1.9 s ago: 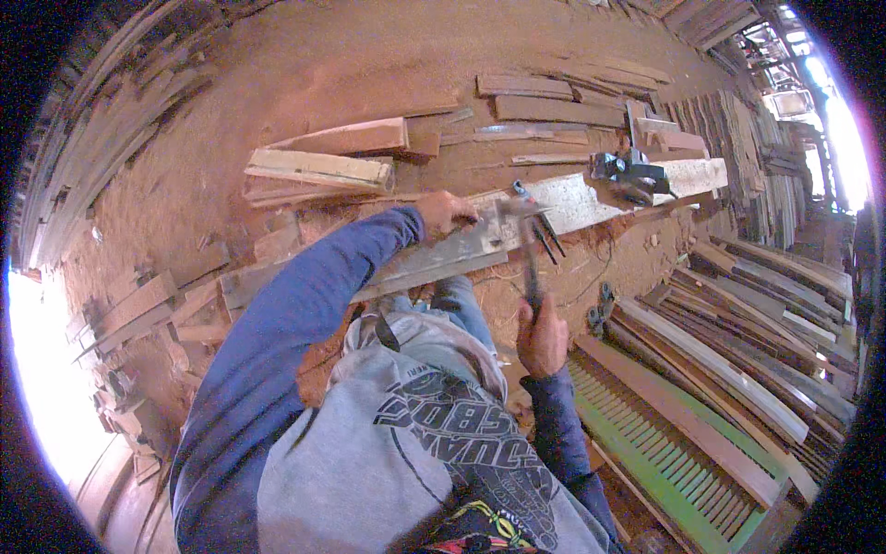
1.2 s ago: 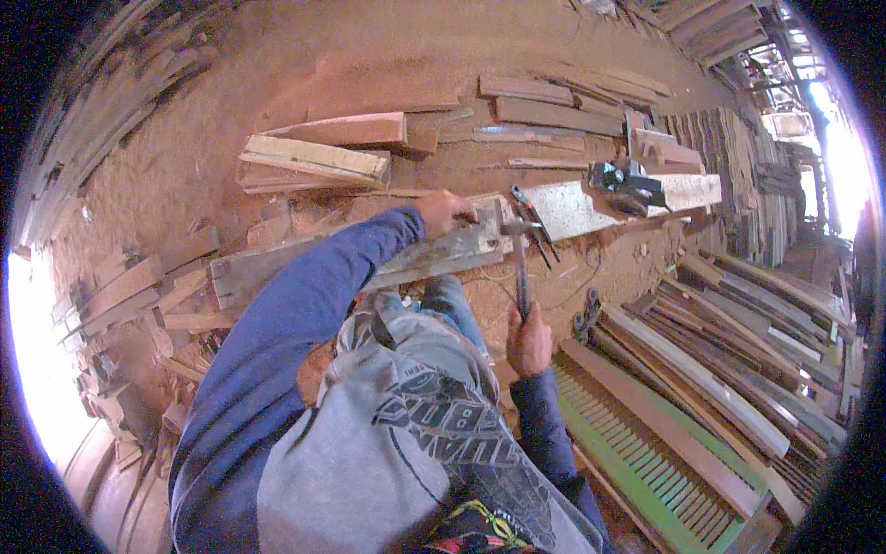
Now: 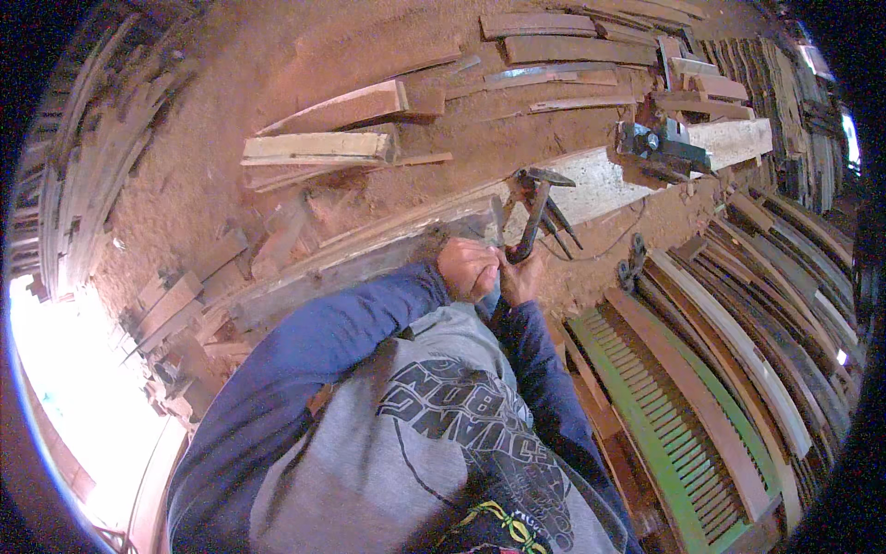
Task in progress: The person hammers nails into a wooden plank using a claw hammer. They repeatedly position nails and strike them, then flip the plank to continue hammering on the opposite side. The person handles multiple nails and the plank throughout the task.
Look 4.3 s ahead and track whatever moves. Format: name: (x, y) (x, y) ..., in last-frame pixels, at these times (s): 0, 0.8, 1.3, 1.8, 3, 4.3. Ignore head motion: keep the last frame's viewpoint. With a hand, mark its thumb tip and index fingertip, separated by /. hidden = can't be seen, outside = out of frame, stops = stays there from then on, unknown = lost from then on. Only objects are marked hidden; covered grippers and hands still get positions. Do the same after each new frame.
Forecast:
hammer with dark handle: (534, 217) (538, 219) (535, 219) (534, 220) (552, 276) (517, 325)
long dark nail: hidden hidden hidden hidden (469, 203) (474, 248)
left hand: (491, 270)/(487, 271) (488, 293)/(480, 286) (450, 236)/(446, 207) (441, 245)/(442, 234) (479, 213)/(478, 210) (457, 251)/(478, 252)
right hand: (494, 248)/(511, 254) (494, 251)/(504, 253) (492, 249)/(501, 250) (492, 249)/(504, 253) (513, 294)/(524, 293) (492, 345)/(501, 340)

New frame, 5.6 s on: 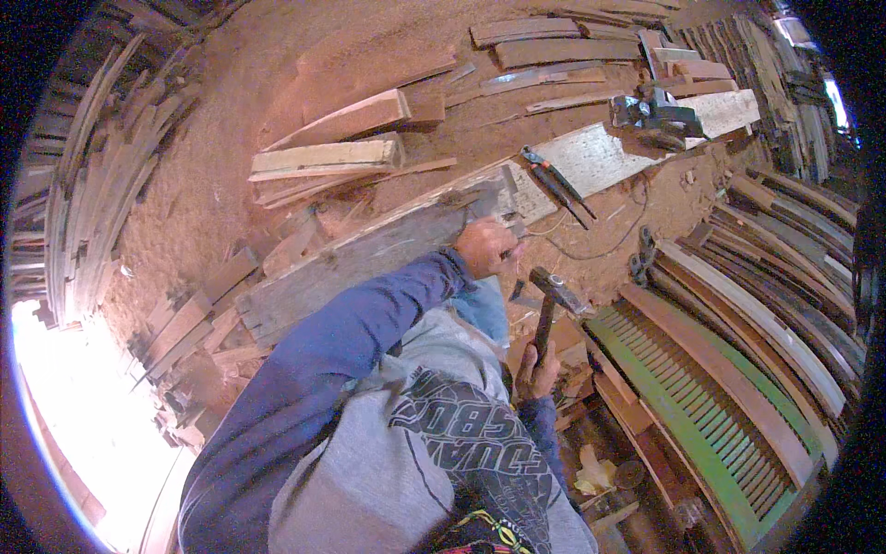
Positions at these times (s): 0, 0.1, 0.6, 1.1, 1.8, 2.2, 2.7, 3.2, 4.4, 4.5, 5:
hammer with dark handle: (545, 319) (547, 322) (542, 329) (549, 311) (547, 320) (544, 310) (550, 307) (558, 279) (502, 133) (500, 101) (495, 134)
long dark nail: (515, 241) (501, 225) (500, 230) (513, 240) (450, 164) (465, 188) (470, 198) (420, 145) (447, 164) stops
left hand: (518, 254)/(512, 254) (507, 228)/(500, 229) (498, 236)/(494, 232) (514, 249)/(502, 244) (477, 177)/(458, 175) (458, 201)/(457, 176) (462, 202)/(457, 185) (433, 154)/(435, 152) (452, 181)/(453, 180) stops
right hand: (531, 347)/(532, 341) (533, 338)/(531, 334) (510, 324)/(516, 321) (526, 330)/(531, 325) (532, 343)/(529, 343) (530, 338)/(531, 334) (536, 337)/(534, 338) (546, 312)/(543, 316) (535, 152)/(538, 136) (539, 130)/(544, 118) (529, 150)/(539, 140)

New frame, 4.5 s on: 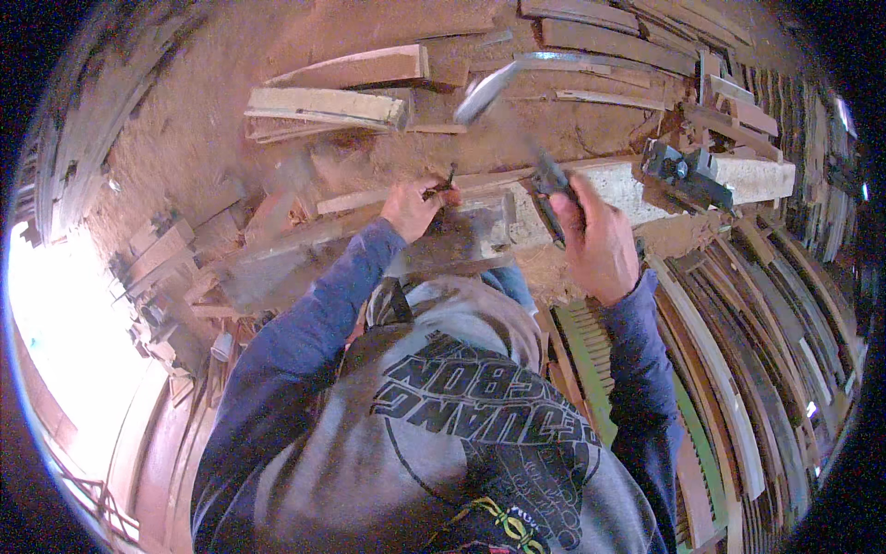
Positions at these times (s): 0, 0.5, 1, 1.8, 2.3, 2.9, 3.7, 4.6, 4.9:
hammer with dark handle: (526, 147) (509, 175) (533, 166) (534, 195) (515, 165) (518, 174) (555, 241) (534, 226) (475, 200)
left hand: (448, 196)/(450, 192) (455, 197)/(453, 196) (462, 186)/(457, 179) (443, 169)/(440, 173) (461, 187)/(460, 184) (448, 172)/(445, 176) (462, 246)/(456, 234) (347, 214)/(327, 185) (435, 249)/(433, 228)
right hand: (557, 202)/(568, 181) (539, 211)/(555, 196) (535, 209)/(547, 200) (530, 240)/(540, 233) (538, 221)/(550, 197) (537, 225)/(549, 204) (551, 282)/(550, 275) (510, 271)/(535, 256) (468, 250)/(487, 240)

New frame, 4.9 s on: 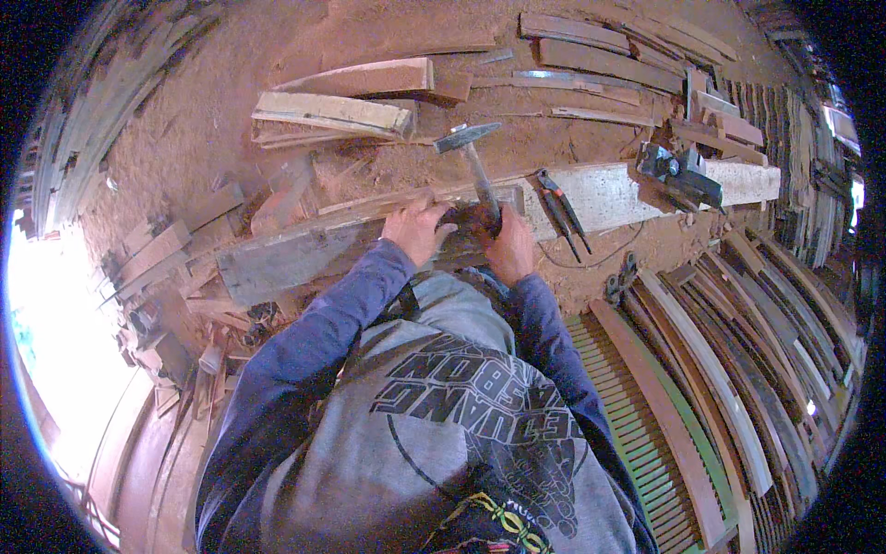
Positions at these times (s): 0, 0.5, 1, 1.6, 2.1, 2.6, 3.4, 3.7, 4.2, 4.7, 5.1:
hammer with dark handle: (482, 180) (457, 183) (556, 193) (618, 202) (576, 238) (589, 264) (571, 255) (546, 247) (503, 222) (504, 223) (516, 213)
long dark nail: hidden hidden hidden hidden (433, 188) (441, 192) (450, 177) (460, 178) (471, 186) (475, 183) (477, 179)
left hand: (444, 227)/(441, 209) (381, 187)/(374, 164) (461, 227)/(452, 207) (374, 186)/(372, 167) (450, 187)/(448, 188) (458, 190)/(454, 184) (460, 180)/(458, 176) (462, 185)/(463, 178) (468, 192)/(475, 188) stops
right hand: (476, 227)/(494, 218) (461, 224)/(480, 213) (522, 195)/(540, 199) (581, 196)/(596, 197) (544, 262)/(563, 238) (556, 280)/(573, 264) (551, 286)/(558, 263) (525, 298)/(533, 276) (510, 276)/(529, 249) (514, 279)/(537, 253) (524, 281)/(548, 256)

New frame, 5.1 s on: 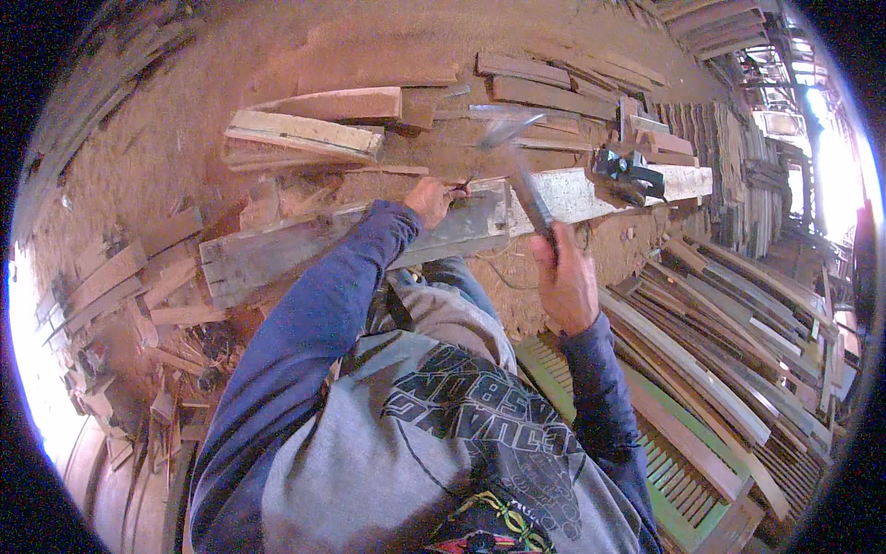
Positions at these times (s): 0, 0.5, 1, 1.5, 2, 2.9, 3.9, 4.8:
hammer with dark handle: (526, 187) (578, 199) (522, 198) (501, 189) (497, 190) (493, 192) (530, 222) (543, 253)
long dark nail: (462, 184) (464, 187) (466, 179) hidden hidden (428, 211) (466, 173) (476, 196)
left hand: (455, 195)/(465, 190) (455, 197)/(462, 194) (486, 191)/(475, 183) (451, 201)/(442, 193) (426, 192)/(417, 187) (420, 208)/(411, 207) (471, 174)/(461, 178) (475, 207)/(481, 207)
right hand: (540, 243)/(553, 224) (548, 242)/(561, 225) (495, 222)/(503, 227) (462, 217)/(492, 218) (462, 217)/(493, 219) (463, 221)/(490, 227) (495, 252)/(512, 255) (529, 291)/(522, 288)

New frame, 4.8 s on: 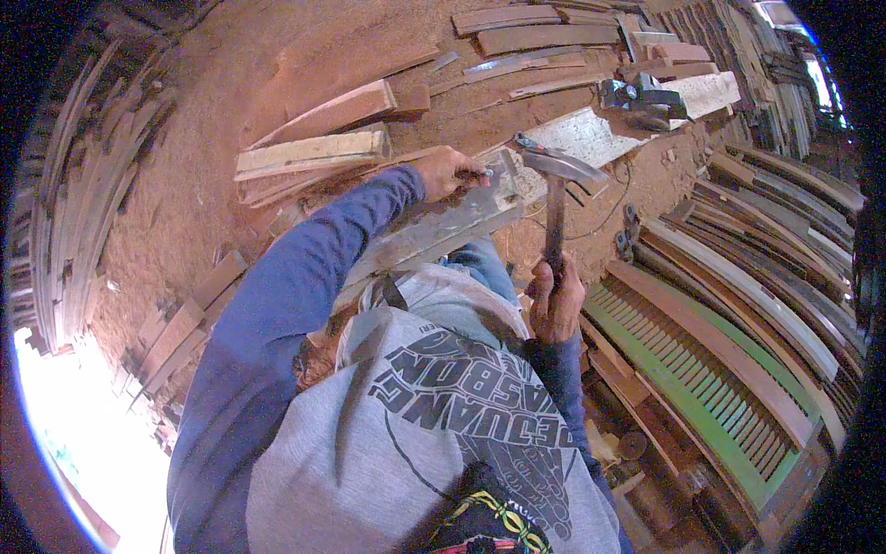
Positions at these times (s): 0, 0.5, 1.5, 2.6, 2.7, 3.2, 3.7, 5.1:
hammer with dark handle: (555, 222) (654, 300) (572, 209) (547, 175) (547, 177) (550, 170) (555, 165) (565, 157)
long dark nail: (473, 175) (474, 177) (481, 178) hidden hidden hidden (466, 173) (463, 117)
left hand: (476, 186)/(483, 185) (471, 186)/(481, 186) (486, 188)/(492, 183) (542, 204)/(534, 207) (544, 207)/(535, 208) (514, 149)/(501, 146) (469, 177)/(462, 173) (475, 168)/(479, 163)
right hand: (546, 267)/(542, 263) (537, 274)/(550, 261) (555, 247)/(559, 243) (532, 200)/(535, 199) (532, 204)/(535, 205) (528, 199)/(531, 203) (531, 192)/(534, 196) (540, 181)/(544, 190)

